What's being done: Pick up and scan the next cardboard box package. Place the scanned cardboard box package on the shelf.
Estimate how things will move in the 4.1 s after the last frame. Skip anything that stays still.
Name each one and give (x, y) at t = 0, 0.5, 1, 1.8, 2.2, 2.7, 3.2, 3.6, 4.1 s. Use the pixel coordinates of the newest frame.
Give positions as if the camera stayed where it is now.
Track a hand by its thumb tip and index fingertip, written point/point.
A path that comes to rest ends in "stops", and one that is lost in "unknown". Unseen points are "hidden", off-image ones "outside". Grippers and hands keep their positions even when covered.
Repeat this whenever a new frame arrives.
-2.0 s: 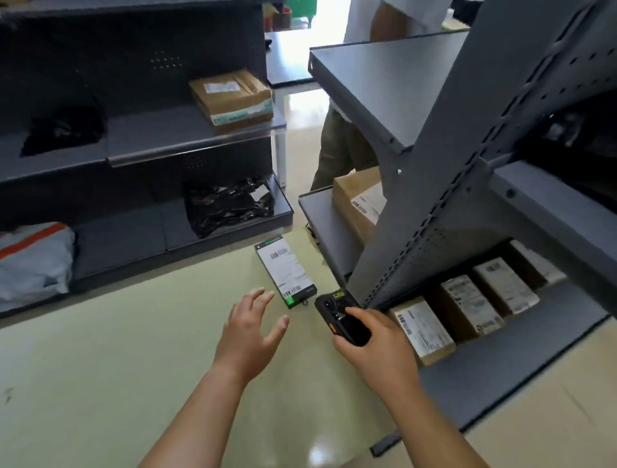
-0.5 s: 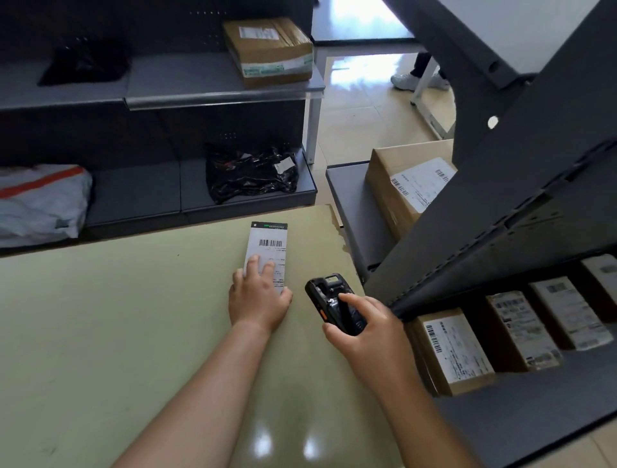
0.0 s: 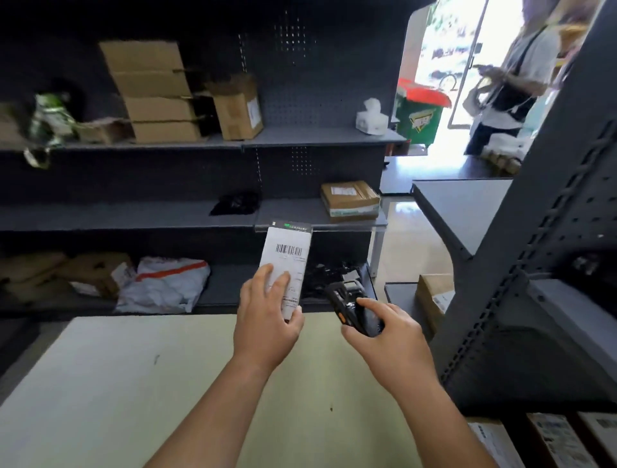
slim black box with white label: (283, 267) (194, 228) (191, 237) (267, 280) hidden hidden hidden hidden hidden
black handheld barcode scanner: (353, 307) (267, 289) (243, 319) (405, 425) hidden hidden hidden hidden hidden
left hand: (298, 309)/(285, 276) (211, 284)/(189, 240) (211, 300)/(188, 259) (274, 368)/(261, 298) unknown
right hand: (346, 326)/(356, 297) (253, 325)/(272, 273) (231, 360)/(248, 291) outside/(402, 392) unknown

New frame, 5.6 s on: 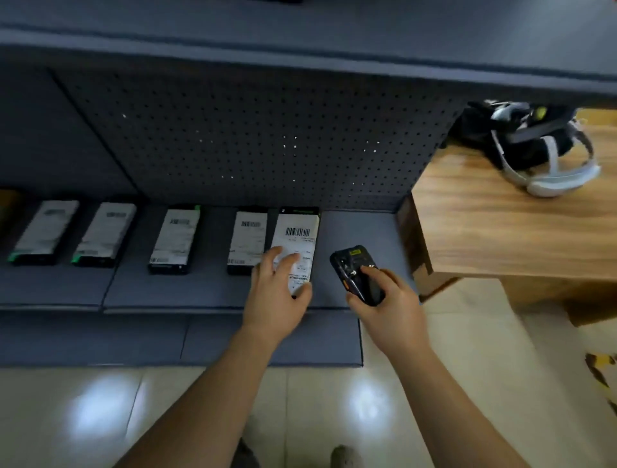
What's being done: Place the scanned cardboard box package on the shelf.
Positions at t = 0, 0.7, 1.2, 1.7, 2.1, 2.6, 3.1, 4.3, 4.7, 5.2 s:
slim black box with white label: (294, 248) (318, 248) (323, 236) (321, 240) (321, 240) hidden hidden hidden hidden hidden
black handheld barcode scanner: (358, 275) (375, 271) (382, 264) (286, 300) outside hidden hidden hidden outside outside
left hand: (307, 284)/(297, 256) (335, 269)/(319, 249) (339, 253)/(320, 235) (205, 317)/(180, 262) unknown
right hand: (350, 297)/(363, 270) (369, 288)/(378, 266) (375, 280)/(383, 259) (277, 348)/(285, 282) unknown

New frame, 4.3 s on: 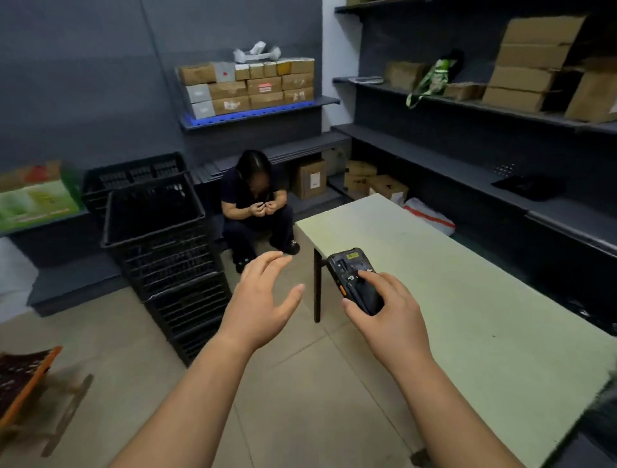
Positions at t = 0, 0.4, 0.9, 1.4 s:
black handheld barcode scanner: (356, 280) (359, 207) (347, 214) (342, 230)
left hand: (301, 284)/(291, 255) (328, 203)/(326, 190) (330, 198)/(333, 192) (321, 211)/(324, 212)
right hand: (345, 302)/(358, 274) (349, 215)/(363, 204) (337, 218)/(349, 215) (332, 234)/(343, 231)

